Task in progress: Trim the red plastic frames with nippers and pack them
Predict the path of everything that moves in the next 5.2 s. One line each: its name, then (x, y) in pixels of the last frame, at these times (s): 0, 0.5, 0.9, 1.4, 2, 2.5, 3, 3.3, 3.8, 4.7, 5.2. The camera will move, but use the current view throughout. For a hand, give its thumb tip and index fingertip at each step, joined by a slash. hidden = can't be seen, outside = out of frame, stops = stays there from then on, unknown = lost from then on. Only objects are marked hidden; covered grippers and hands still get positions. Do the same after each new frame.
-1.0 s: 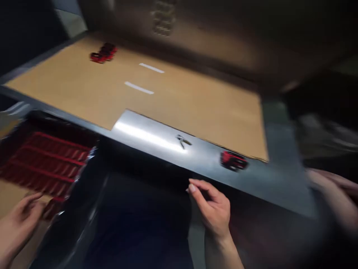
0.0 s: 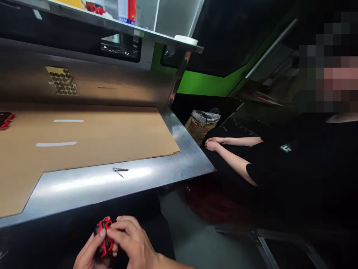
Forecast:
red and black plastic frame: (108, 238) (111, 243) (110, 247) (109, 250) (106, 254) (107, 247) (105, 250) (105, 249) (105, 254) (105, 252) (107, 258)
red and black plastic frame: (101, 235) (91, 258) outside outside outside outside outside outside outside outside outside
left hand: (106, 228)/(110, 221) (96, 245)/(101, 234) (105, 260)/(108, 259) outside/(111, 255) outside/(104, 254) outside/(102, 240) (115, 268)/(103, 233) outside/(101, 234) outside/(103, 236) outside/(89, 261) outside/(90, 239)
right hand: outside/(105, 226) (115, 268)/(111, 223) outside/(108, 228) outside/(107, 230) (122, 249)/(115, 244) (110, 267)/(109, 267) outside (123, 243)/(117, 243) (116, 257)/(110, 242) outside/(107, 250) (118, 254)/(110, 254)

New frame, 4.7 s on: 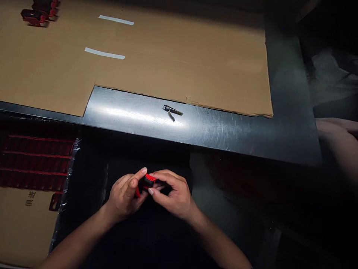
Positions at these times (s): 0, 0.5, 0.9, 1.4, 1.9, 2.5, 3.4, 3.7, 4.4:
red and black plastic frame: (148, 182) (152, 189) (151, 189) (141, 190) (139, 190) (139, 188) (156, 192) (153, 192) (150, 192)
red and black plastic frame: (138, 191) (137, 194) (138, 194) (130, 193) (129, 195) (128, 194) (141, 195) (138, 195) (136, 194)
small metal nippers: (172, 111) (172, 111) (172, 111) (172, 111) (172, 111) (174, 111) (167, 199) (164, 198) (161, 199)
left hand: (144, 186)/(135, 182) (155, 201)/(136, 165) (152, 200)/(144, 165) (146, 207)/(138, 171) (144, 208)/(136, 171) (141, 206)/(135, 169) (154, 206)/(152, 173) (153, 206)/(149, 173) (149, 208)/(147, 174)
right hand: (150, 191)/(148, 177) (158, 185)/(149, 179) (154, 184)/(150, 182) (156, 181)/(152, 179) (165, 167)/(162, 161) (171, 119)/(178, 111) (164, 206)/(158, 206) (160, 205)/(156, 205) (159, 209)/(153, 205)

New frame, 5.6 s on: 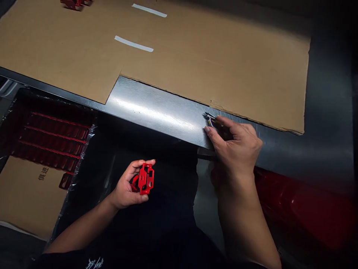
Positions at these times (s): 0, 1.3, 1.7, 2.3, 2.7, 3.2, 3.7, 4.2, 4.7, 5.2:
red and black plastic frame: (147, 179) (28, 188) (58, 182) (58, 179) stops
red and black plastic frame: (135, 182) hidden hidden (144, 166) (159, 176) (156, 180) (155, 187) (156, 177) (155, 179) (159, 185)
left hand: (147, 198)/(145, 163) (48, 176)/(43, 179) (62, 178)/(58, 181) (142, 154)/(143, 152) (153, 169)/(162, 159) (154, 195)/(159, 161) (149, 196)/(161, 164) (151, 186)/(153, 160) (157, 191)/(154, 159) (157, 192)/(157, 163)

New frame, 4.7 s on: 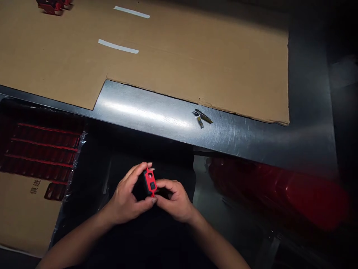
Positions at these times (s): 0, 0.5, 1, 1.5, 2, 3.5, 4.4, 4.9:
red and black plastic frame: (150, 182) (154, 188) (153, 187) (156, 187) (156, 189) (152, 189) stops
small metal nippers: (202, 117) (202, 117) (202, 117) (202, 117) (202, 117) (171, 190) (165, 196) (163, 195)
left hand: (153, 194)/(147, 162) (153, 195)/(150, 166) (152, 194)/(147, 166) (151, 192)/(145, 183) (161, 207)/(144, 163) (151, 203)/(150, 170) stops
right hand: (152, 197)/(149, 189) (153, 186)/(154, 194) (162, 183)/(156, 182) (155, 195)/(153, 183) (161, 184)/(149, 179) (172, 198)/(169, 197) (163, 206)/(161, 205) (162, 204)/(159, 202)

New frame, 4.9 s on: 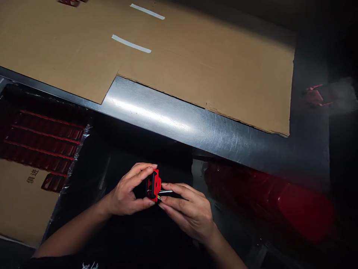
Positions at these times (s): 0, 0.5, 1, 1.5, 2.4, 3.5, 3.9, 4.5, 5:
red and black plastic frame: (154, 185) (153, 185) (144, 179) (143, 176) (150, 180) (151, 178) (153, 174) (145, 180) (24, 191)
small metal nippers: (165, 194) (164, 194) (175, 177) (222, 123) stops
left hand: (153, 201)/(154, 168) (153, 203)/(155, 169) (142, 198)/(138, 158) (141, 196)/(140, 161) (151, 197)/(147, 162) (150, 192)/(146, 162) (147, 194)/(145, 163) (141, 191)/(142, 177) (31, 185)/(29, 186)
right hand: (164, 203)/(161, 201) (162, 201)/(158, 200) (181, 183)/(178, 183) (218, 127)/(226, 122) (152, 199)/(146, 184) (156, 190)/(150, 183) (162, 181)/(159, 173) (149, 182)/(149, 170) (140, 171)/(140, 163)

